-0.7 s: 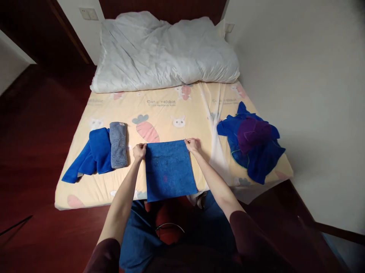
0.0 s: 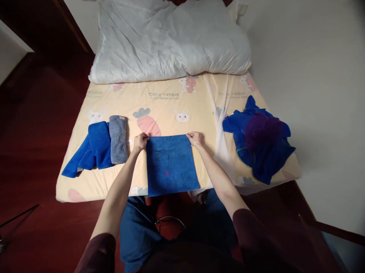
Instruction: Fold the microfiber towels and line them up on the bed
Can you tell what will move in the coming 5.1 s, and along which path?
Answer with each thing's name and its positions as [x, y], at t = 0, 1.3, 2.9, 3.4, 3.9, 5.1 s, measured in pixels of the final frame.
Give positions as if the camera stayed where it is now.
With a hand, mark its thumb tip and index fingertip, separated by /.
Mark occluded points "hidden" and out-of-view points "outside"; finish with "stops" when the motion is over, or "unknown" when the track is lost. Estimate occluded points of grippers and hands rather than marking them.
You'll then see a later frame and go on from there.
left hand: [148, 138]/[149, 137] [140, 224]/[142, 212] [154, 192]/[152, 185] [150, 201]/[151, 193] [148, 196]/[152, 193] [148, 184]/[147, 183]
right hand: [187, 135]/[186, 135] [201, 202]/[201, 190] [193, 181]/[195, 178] [196, 194]/[194, 189] [197, 192]/[191, 186] [195, 182]/[195, 184]

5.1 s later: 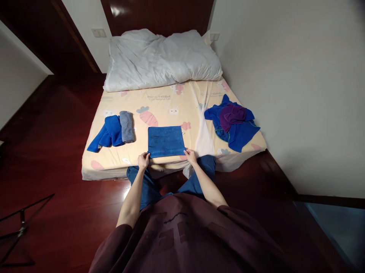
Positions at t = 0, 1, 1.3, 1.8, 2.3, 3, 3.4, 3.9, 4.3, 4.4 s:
small teal-blue towel: [166, 142] [166, 141] [166, 141] [166, 147] [166, 147] [165, 145] [166, 144] [165, 144] [165, 146] [166, 149]
left hand: [149, 153]/[149, 154] [153, 159]/[157, 152] [153, 156]/[157, 149] [150, 164]/[156, 157] [147, 161]/[150, 157] [147, 154]/[147, 157] [151, 160]/[152, 155] [152, 156]/[156, 149] [150, 159]/[155, 152] [150, 162]/[154, 154]
right hand: [184, 150]/[184, 153] [180, 156]/[177, 150] [181, 154]/[178, 149] [185, 157]/[181, 154] [188, 157]/[183, 154] [184, 150]/[185, 155] [187, 154]/[185, 150] [181, 154]/[177, 148] [182, 156]/[178, 151] [184, 158]/[179, 154]

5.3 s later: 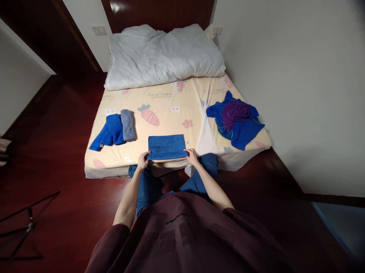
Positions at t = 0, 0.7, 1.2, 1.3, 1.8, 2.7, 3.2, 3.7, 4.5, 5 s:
right hand: [188, 157]/[183, 151] [185, 151]/[186, 155] [185, 151]/[187, 154] [185, 151]/[187, 154] [187, 152]/[187, 146] [182, 156]/[178, 148] [187, 157]/[181, 151] [187, 157]/[181, 150] [185, 149]/[185, 149] [184, 147]/[184, 147]

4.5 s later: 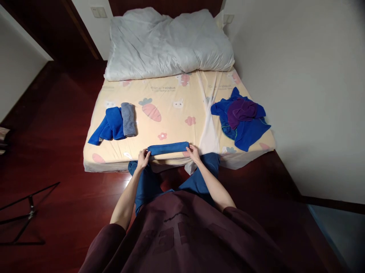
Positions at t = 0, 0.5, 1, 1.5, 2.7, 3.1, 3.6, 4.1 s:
small teal-blue towel: [168, 149] [168, 148] [168, 148] [168, 148] [167, 149] [167, 147] [140, 134] [121, 134]
left hand: [149, 152]/[148, 150] [149, 149]/[148, 148] [166, 153]/[166, 144] [162, 154]/[161, 145] [155, 149]/[152, 154] [153, 145]/[150, 148] [126, 129]/[125, 127] [103, 127]/[103, 124]
right hand: [186, 147]/[186, 147] [186, 145]/[186, 145] [171, 152]/[168, 144] [174, 153]/[172, 145] [184, 149]/[180, 143] [183, 150]/[180, 145] [150, 148]/[149, 144] [128, 147]/[128, 144]

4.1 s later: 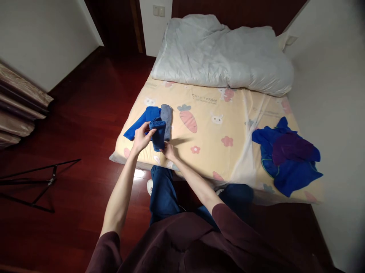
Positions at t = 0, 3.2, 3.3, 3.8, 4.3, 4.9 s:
small teal-blue towel: [159, 135] [161, 128] stops
purple towel: [291, 149] [295, 145] [295, 146] [279, 158] [235, 171] [227, 168]
left hand: [157, 129]/[155, 125] [185, 195]/[185, 196] [186, 195]/[185, 196] [203, 194]/[200, 192] [197, 181]/[197, 180] [194, 176]/[190, 174]
right hand: [161, 149]/[161, 146] [275, 159]/[275, 156] [272, 160]/[271, 156] [231, 172]/[226, 168] [203, 191]/[199, 188] [232, 171]/[229, 169]

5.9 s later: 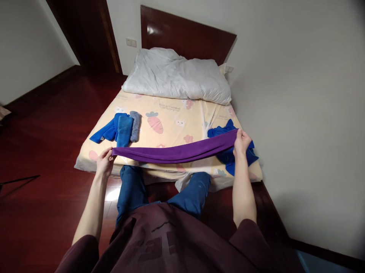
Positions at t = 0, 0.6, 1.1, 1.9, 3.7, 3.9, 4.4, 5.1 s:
purple towel: [176, 154] [168, 154] [166, 154] [167, 152] [185, 132] [188, 112] [177, 137] [177, 144]
left hand: [114, 147]/[112, 148] [135, 148]/[135, 143] [118, 146]/[117, 146] [80, 111]/[80, 111] [142, 96]/[138, 100] [137, 85]/[129, 93] [137, 143]/[136, 145] [135, 157]/[134, 159]

